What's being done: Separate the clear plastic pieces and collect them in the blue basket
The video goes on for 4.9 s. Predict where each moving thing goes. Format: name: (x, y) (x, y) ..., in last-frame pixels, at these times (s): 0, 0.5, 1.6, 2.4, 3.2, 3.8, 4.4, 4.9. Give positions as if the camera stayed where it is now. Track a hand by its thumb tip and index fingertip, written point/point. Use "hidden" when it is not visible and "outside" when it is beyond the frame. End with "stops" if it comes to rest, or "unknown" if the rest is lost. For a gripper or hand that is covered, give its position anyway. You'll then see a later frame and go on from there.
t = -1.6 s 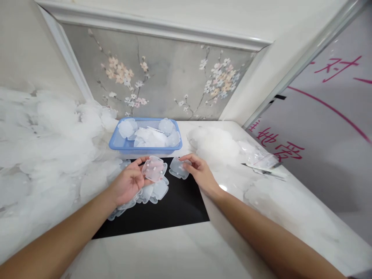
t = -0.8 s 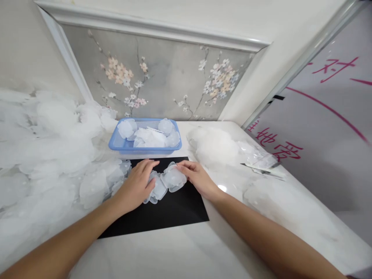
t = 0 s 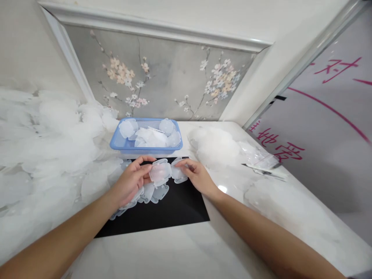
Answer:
stack of clear plastic pieces: (179, 171) (178, 175) (174, 171) (201, 184) (199, 185) (194, 185) (195, 186) (197, 191)
clear square plastic piece: (160, 172) (171, 172) hidden hidden hidden hidden hidden hidden
small bunch of clear plastic pieces: (156, 192) (156, 192) (157, 186) (149, 181) (152, 186) (154, 178) (158, 182) (161, 179)
left hand: (157, 163)/(155, 161) (161, 178)/(165, 168) (159, 180)/(155, 182) (154, 160)/(157, 163) (159, 171)/(163, 170) (159, 182)/(159, 172) (158, 185)/(165, 172) (163, 180)/(164, 173)
right hand: (180, 166)/(176, 167) (182, 160)/(176, 169) (178, 167)/(179, 162) (185, 169)/(178, 162) (180, 163)/(180, 171) (177, 167)/(178, 168) (179, 166)/(188, 172) (176, 171)/(174, 175)

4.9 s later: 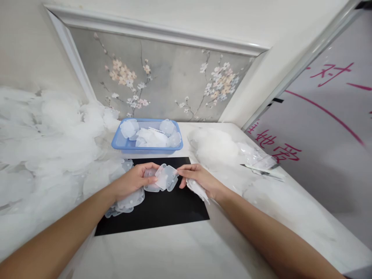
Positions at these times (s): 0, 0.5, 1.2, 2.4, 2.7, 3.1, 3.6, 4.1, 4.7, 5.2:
stack of clear plastic pieces: (198, 190) (198, 188) (194, 186) (193, 189) (192, 189) (192, 183) (193, 195) (201, 186) (195, 189) (193, 187)
small bunch of clear plastic pieces: (163, 177) (153, 184) (156, 178) (169, 172) (169, 172) hidden hidden hidden hidden hidden
small bunch of clear plastic pieces: (131, 199) (131, 199) (131, 199) (140, 179) (142, 177) (147, 177) (159, 184) (150, 175) stops
left hand: (164, 178)/(165, 172) (164, 183)/(165, 175) (153, 184)/(161, 159) (152, 165)/(142, 167) (149, 163)/(149, 159) (153, 178)/(153, 159) (166, 181)/(165, 171) (159, 179)/(156, 162) (155, 182)/(157, 160) (157, 180)/(155, 156)
right hand: (177, 170)/(174, 174) (179, 166)/(178, 171) (178, 164)/(184, 172) (176, 172)/(177, 165) (176, 171)/(176, 164) (181, 167)/(180, 167) (170, 177)/(169, 175) (183, 170)/(178, 168) (176, 172)/(177, 165) (178, 169)/(176, 168)

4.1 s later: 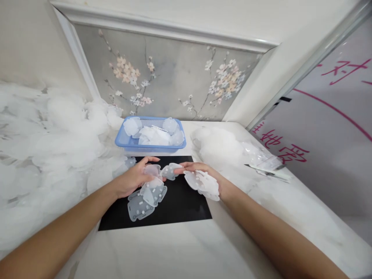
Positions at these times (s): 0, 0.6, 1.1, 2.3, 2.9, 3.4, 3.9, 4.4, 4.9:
stack of clear plastic pieces: (203, 184) (197, 188) (195, 186) (196, 187) (196, 186) (196, 185) (184, 176) (155, 136) (155, 136)
small bunch of clear plastic pieces: (153, 173) (153, 171) (154, 170) (175, 171) (176, 172) (176, 172) (157, 168) hidden hidden
clear square plastic piece: (154, 192) (154, 192) (154, 192) (154, 192) (154, 192) (154, 192) (154, 192) (159, 184) (166, 176)
clear square plastic piece: (140, 206) (140, 206) (140, 206) (140, 206) (140, 206) (140, 206) (140, 206) (145, 201) (151, 192)
left hand: (161, 176)/(159, 160) (157, 179)/(159, 158) (159, 178)/(158, 154) (159, 175)/(168, 175) (156, 195)/(149, 189) (154, 194)/(148, 190) (153, 200)/(149, 189) (161, 182)/(157, 179) (162, 177)/(159, 173)
right hand: (185, 168)/(180, 166) (179, 170)/(180, 163) (180, 167)/(179, 166) (181, 165)/(178, 165) (184, 164)/(183, 168) (183, 164)/(181, 167) (167, 155)/(170, 160) (154, 125)/(154, 127) (174, 173)/(171, 171)

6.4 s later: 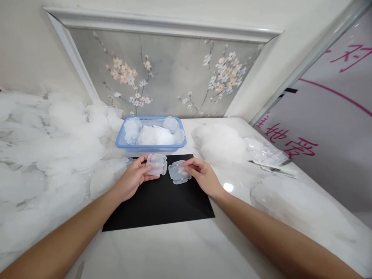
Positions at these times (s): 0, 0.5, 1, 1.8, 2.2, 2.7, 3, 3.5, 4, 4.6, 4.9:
clear square plastic piece: (180, 172) (181, 172) (181, 171) (177, 168) (167, 157) (148, 175) (152, 172) hidden hidden hidden hidden
handful of clear plastic pieces: hidden hidden hidden hidden hidden hidden hidden hidden (129, 189) (153, 174) (148, 180)
left hand: (155, 163)/(157, 159) (157, 175)/(160, 163) (158, 173)/(159, 162) (162, 174)/(162, 163) (153, 172)/(155, 154) (100, 180)/(104, 162) (92, 178)/(95, 157) (87, 217)/(83, 191) (110, 193)/(122, 184) (163, 184)/(166, 174) (145, 178)/(152, 176)
right hand: (183, 166)/(184, 167) (184, 166)/(185, 167) (184, 166)/(186, 167) (185, 166)/(187, 164) (167, 152)/(172, 147) (136, 166)/(136, 167) (156, 171)/(145, 174) (106, 204)/(97, 178) (142, 192)/(131, 182) (168, 182)/(169, 176) (172, 181)/(172, 174)

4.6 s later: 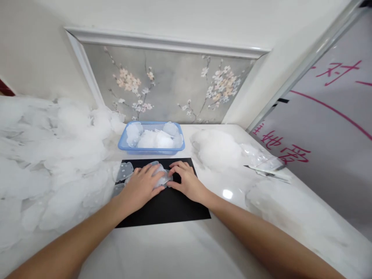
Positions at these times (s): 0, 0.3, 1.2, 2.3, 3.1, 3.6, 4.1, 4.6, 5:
handful of clear plastic pieces: (154, 175) (149, 180) (148, 173) (153, 179) (153, 181) (157, 171) (158, 174) (163, 177) (162, 179)
stack of clear plastic pieces: hidden (165, 179) (174, 169) (182, 166) (181, 169) (181, 171) (192, 174) (188, 164) (180, 175)
left hand: (162, 185)/(166, 176) (146, 178)/(152, 177) (149, 160)/(149, 165) (148, 159)/(160, 160) (153, 183)/(158, 162) (156, 165)/(155, 156) (156, 164)/(158, 158) (153, 159)/(164, 160) (163, 174)/(162, 161)
right hand: (168, 183)/(169, 177) (172, 182)/(172, 175) (184, 176)/(176, 162) (182, 165)/(190, 167) (184, 161)/(178, 161) (187, 157)/(178, 161) (188, 156)/(195, 173) (192, 160)/(183, 160) (184, 175)/(170, 173)

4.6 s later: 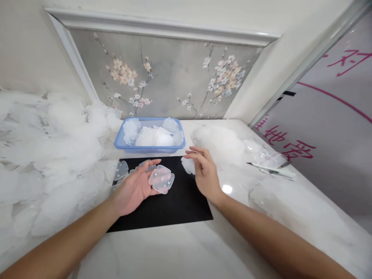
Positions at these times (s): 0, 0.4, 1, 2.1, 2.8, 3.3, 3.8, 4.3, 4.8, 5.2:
handful of clear plastic pieces: (161, 179) (160, 181) (149, 182) (151, 176) (146, 170) (145, 174) (138, 187) (138, 187) (138, 187) (139, 179)
stack of clear plastic pieces: (188, 164) (179, 175) (194, 180) (183, 180) (186, 201) (194, 194) (192, 187) (188, 201) (195, 192) (193, 188)
clear square plastic piece: hidden hidden hidden hidden hidden (147, 173) (149, 168) (161, 180) (168, 175) (171, 176)
left hand: (150, 160)/(162, 161) (161, 176)/(160, 161) (154, 176)/(158, 171) (151, 163)/(149, 168) (152, 168)/(155, 166) (150, 173)/(149, 162) (147, 161)/(141, 164) (153, 163)/(158, 166) (141, 182)/(146, 174) (151, 170)/(146, 173)
right hand: (192, 160)/(183, 159) (184, 176)/(169, 174) (176, 171)/(173, 168) (185, 174)/(179, 166) (174, 177)/(173, 179) (174, 176)/(170, 170) (182, 167)/(182, 174) (175, 185)/(167, 179) (175, 173)/(171, 169) (179, 169)/(174, 169)

